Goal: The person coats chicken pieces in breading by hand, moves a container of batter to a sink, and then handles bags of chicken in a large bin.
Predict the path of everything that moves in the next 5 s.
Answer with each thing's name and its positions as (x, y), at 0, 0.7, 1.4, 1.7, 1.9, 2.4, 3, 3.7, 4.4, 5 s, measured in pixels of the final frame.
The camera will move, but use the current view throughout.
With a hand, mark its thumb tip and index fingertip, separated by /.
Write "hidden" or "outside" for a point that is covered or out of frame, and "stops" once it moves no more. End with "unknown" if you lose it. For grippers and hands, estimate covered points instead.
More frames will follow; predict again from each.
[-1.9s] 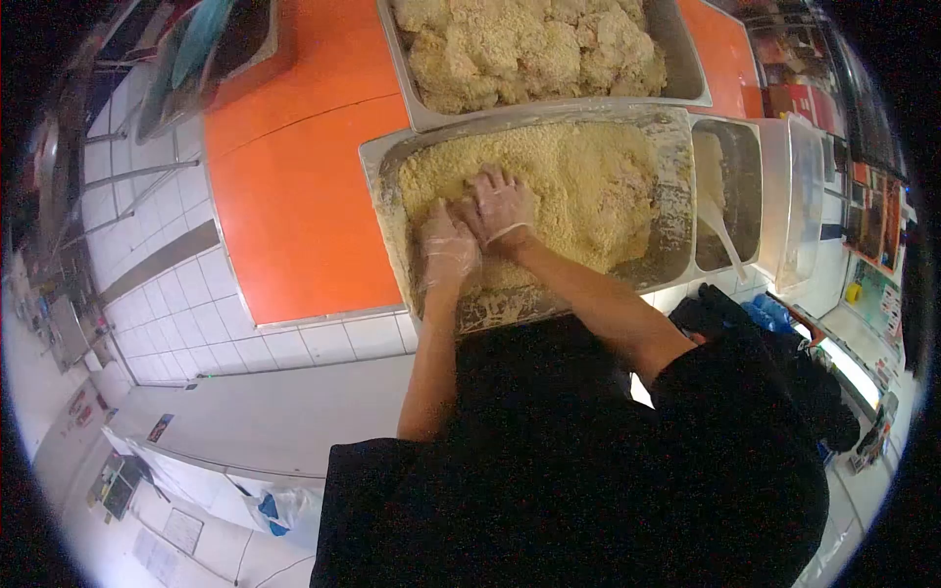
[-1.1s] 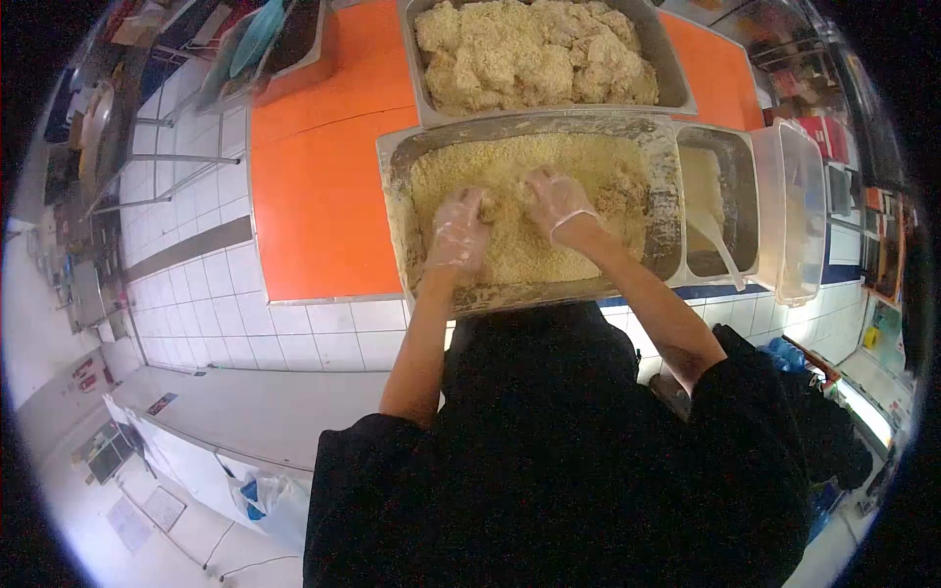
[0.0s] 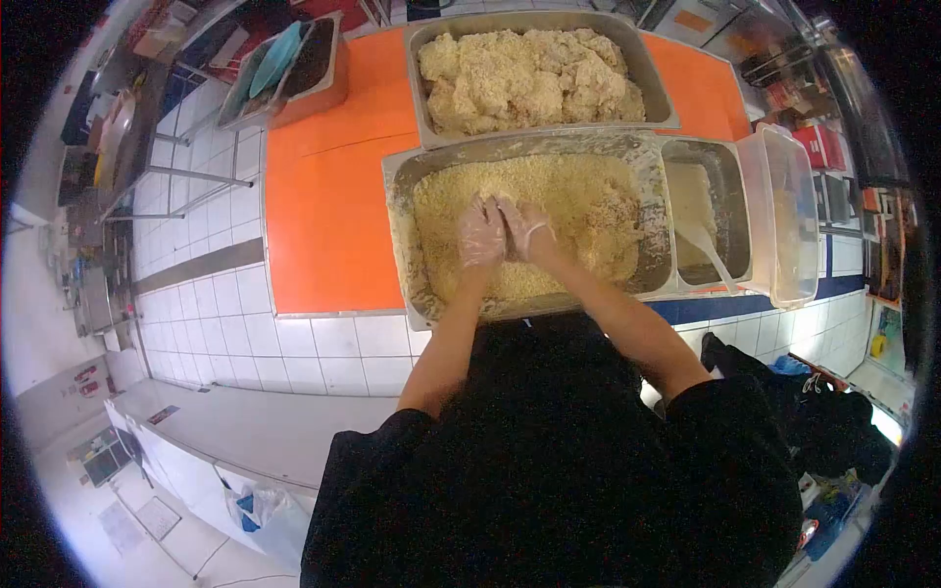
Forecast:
breaded chicken piece: (500, 218) (511, 202) (530, 80) (595, 79) stops
breaded chicken piece: hidden hidden hidden (601, 240) (591, 235) (539, 225) (509, 214) (490, 203) (505, 215) (513, 228)
left hand: (492, 195)/(485, 195) (501, 181)/(495, 208) (514, 216)/(498, 200) (601, 253)/(583, 217) (594, 250)/(578, 213) (547, 244)/(531, 214) (498, 227)/(474, 207) (486, 235)/(481, 234) (495, 204)/(487, 222) (486, 229)/(479, 225)
right hand: (497, 218)/(502, 207) (510, 191)/(516, 200) (540, 79)/(545, 65) (587, 106)/(586, 107) (608, 184)/(610, 187) (550, 230)/(549, 213) (534, 217)/(538, 200) (515, 210)/(522, 186) (502, 206)/(510, 217) (500, 216)/(510, 197)

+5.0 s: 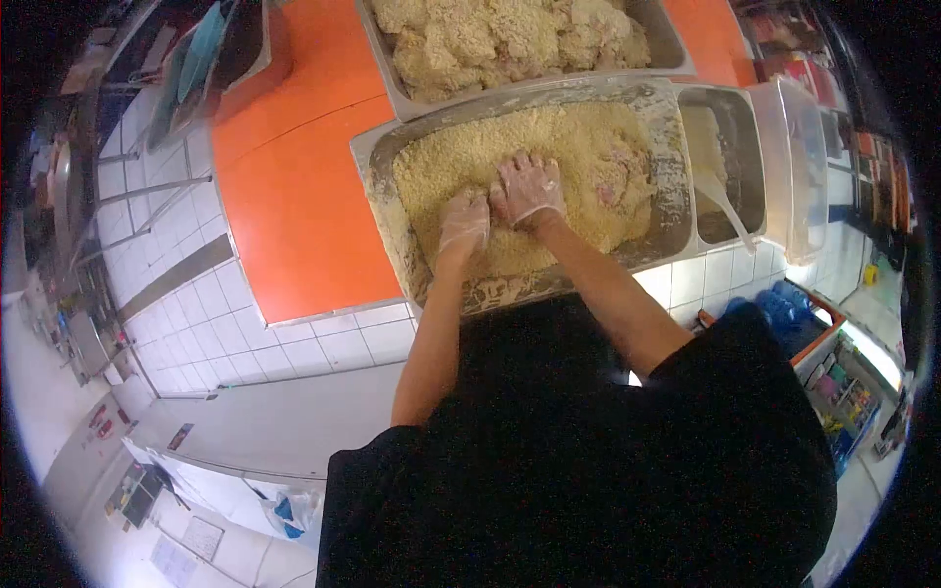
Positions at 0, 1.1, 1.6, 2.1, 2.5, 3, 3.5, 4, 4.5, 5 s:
breaded chicken piece: (515, 194) (521, 189) (573, 173) outside outside outside outside stops
breaded chicken piece: hidden hidden hidden (617, 185) (606, 180) (572, 204) (519, 206) (537, 200) (512, 180) (512, 180)
left hand: (485, 201)/(474, 195) (514, 194)/(489, 179) (517, 219)/(492, 198) (536, 237)/(505, 213) (622, 191)/(601, 163) (580, 211)/(562, 193) (521, 207)/(526, 210) (520, 183)/(506, 172) (496, 214)/(473, 206) (512, 216)/(509, 221)
right hand: (500, 184)/(508, 159) (537, 187)/(532, 160) (585, 165)/(574, 154) outside (629, 137)/(629, 130) outside outside (546, 185)/(545, 172) (578, 194)/(578, 187) (536, 215)/(533, 204)

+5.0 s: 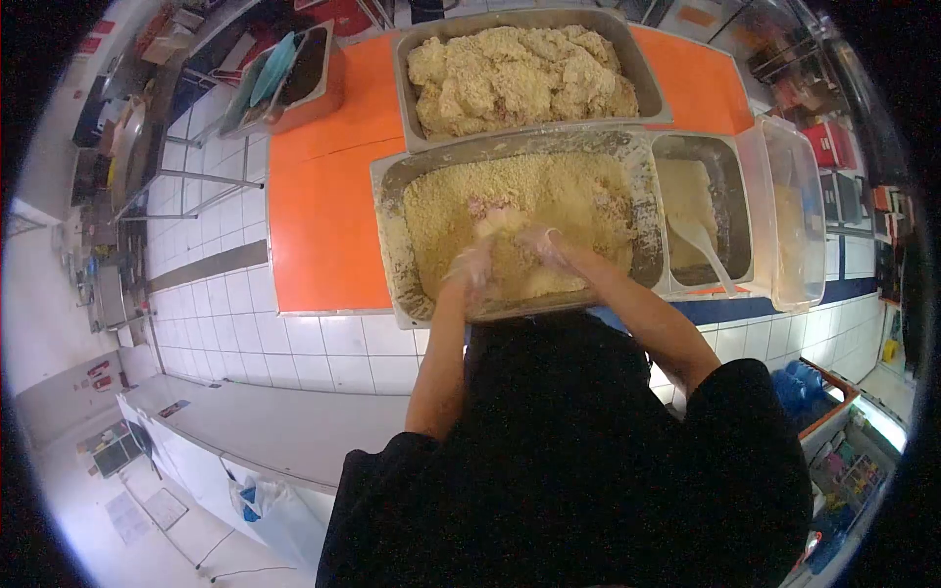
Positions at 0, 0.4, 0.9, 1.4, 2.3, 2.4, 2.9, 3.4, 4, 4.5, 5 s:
breaded chicken piece: (496, 212) (486, 209) (499, 223) (495, 210) (502, 220) (501, 214) (523, 203) (545, 65) stops
breaded chicken piece: hidden hidden hidden hidden hidden hidden hidden (611, 190) (608, 201) (524, 223) (510, 227)
left hand: (493, 244)/(493, 250) (496, 225)/(472, 211) (473, 251)/(473, 232) (486, 228)/(469, 209) (487, 210)/(476, 192) (483, 196)/(471, 182) (495, 192)/(492, 186) (507, 246)/(485, 198) (546, 254)/(540, 222) (528, 221)/(522, 208) (510, 226)/(503, 209)
right hand: (513, 245)/(515, 237) (504, 220)/(502, 189) (533, 229)/(533, 203) (509, 233)/(516, 212) (510, 206)/(503, 209) (524, 198)/(514, 201) (534, 191)/(529, 179) (552, 41)/(549, 34) (603, 200)/(606, 189) (534, 224)/(534, 207) (515, 237)/(513, 229)

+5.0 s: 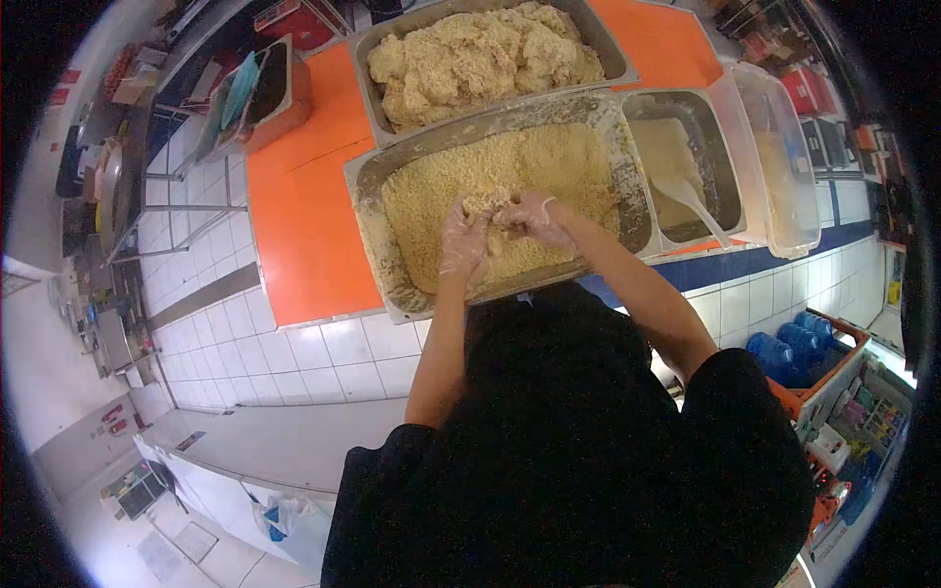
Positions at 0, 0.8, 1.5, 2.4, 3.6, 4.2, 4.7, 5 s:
breaded chicken piece: (488, 206) (483, 188) (465, 184) (466, 198) (477, 186) (495, 189) (507, 182) (511, 139)
left hand: (489, 205)/(479, 190) (454, 206)/(444, 198) (460, 208)/(447, 183) (466, 211)/(461, 214) (466, 220)/(448, 211) (484, 187)/(475, 183) (474, 178)/(474, 185) (487, 189)/(484, 185)
right hand: (495, 215)/(493, 209) (470, 171)/(486, 149) (460, 160)/(483, 146) (482, 199)/(484, 195) (489, 187)/(494, 158) (497, 180)/(494, 175) (508, 177)/(508, 191) (524, 156)/(513, 124)

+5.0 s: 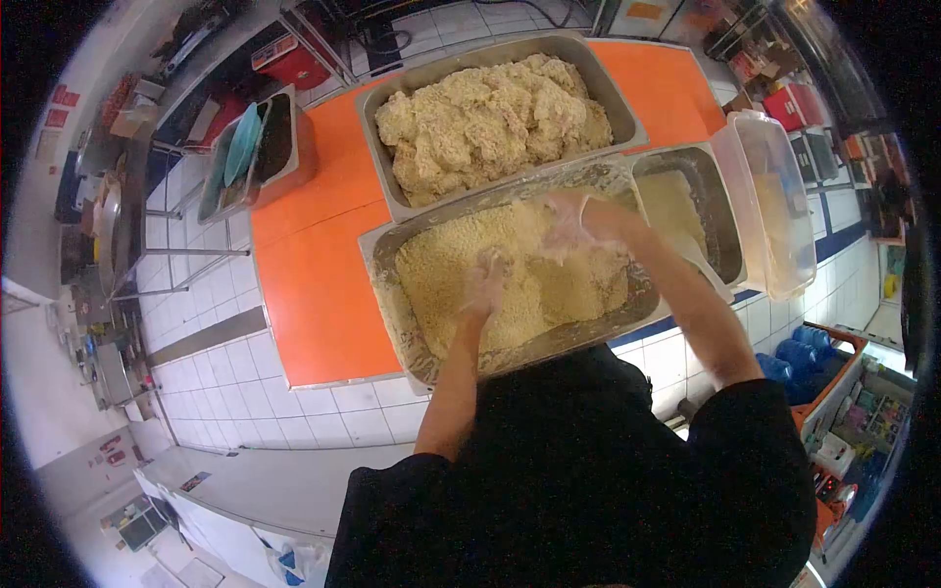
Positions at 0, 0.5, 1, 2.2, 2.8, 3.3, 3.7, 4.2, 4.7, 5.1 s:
breaded chicken piece: (532, 223) (551, 108) (536, 105) (556, 109) stops
left hand: (502, 260)/(497, 253) (501, 253)/(498, 243) (504, 254)/(502, 245) (520, 299)/(514, 283) (516, 274)/(513, 260) (521, 272)/(510, 260) (515, 282)/(505, 276) (510, 271)/(498, 265) (496, 267)/(472, 253) (516, 313)/(502, 315)
right hand: (545, 241)/(532, 204) (544, 97)/(532, 68) (517, 119)/(511, 101) (589, 305)/(588, 282) (537, 280)/(536, 259) (532, 290)/(529, 268) (529, 274)/(529, 262) (523, 284)/(522, 271) (547, 265)/(551, 242) (534, 315)/(548, 312)

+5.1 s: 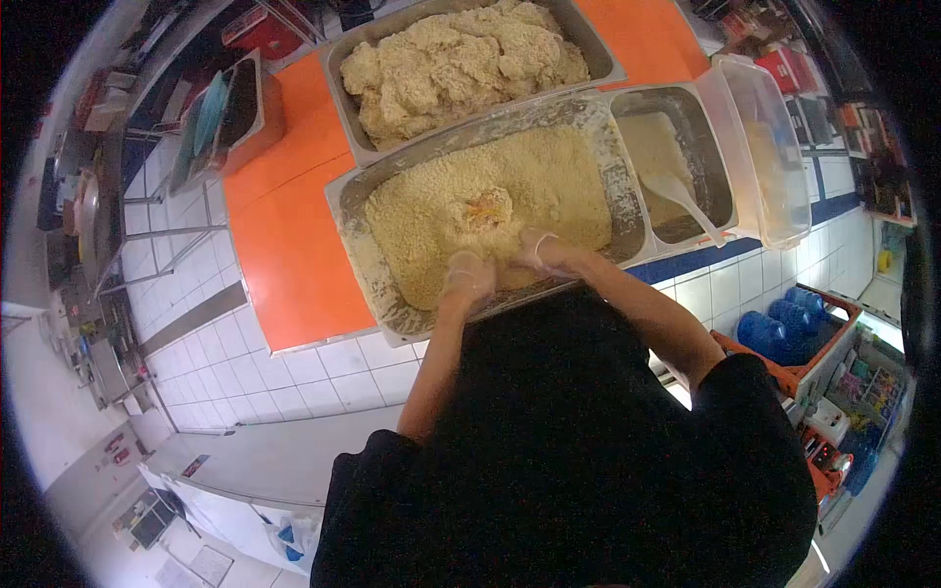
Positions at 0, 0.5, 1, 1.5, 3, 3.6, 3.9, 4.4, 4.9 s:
breaded chicken piece: (484, 210) (493, 210) (491, 201) (472, 219) (490, 224) (485, 213) (479, 210) (507, 201) (462, 16)
left hand: (492, 256)/(478, 259) (471, 229)/(455, 207) (445, 229)/(430, 207) (441, 236)/(431, 218) (482, 236)/(468, 227) (476, 191)/(473, 218) (472, 198)/(469, 204) (440, 218)/(433, 213) (441, 245)/(436, 238)
right hand: (512, 257)/(526, 254) (500, 226)/(487, 198) (463, 192)/(475, 166) (453, 215)/(457, 187) (507, 222)/(498, 203) (484, 208)/(479, 189) (487, 221)/(486, 206) (502, 196)/(516, 187) outside/(477, 1)

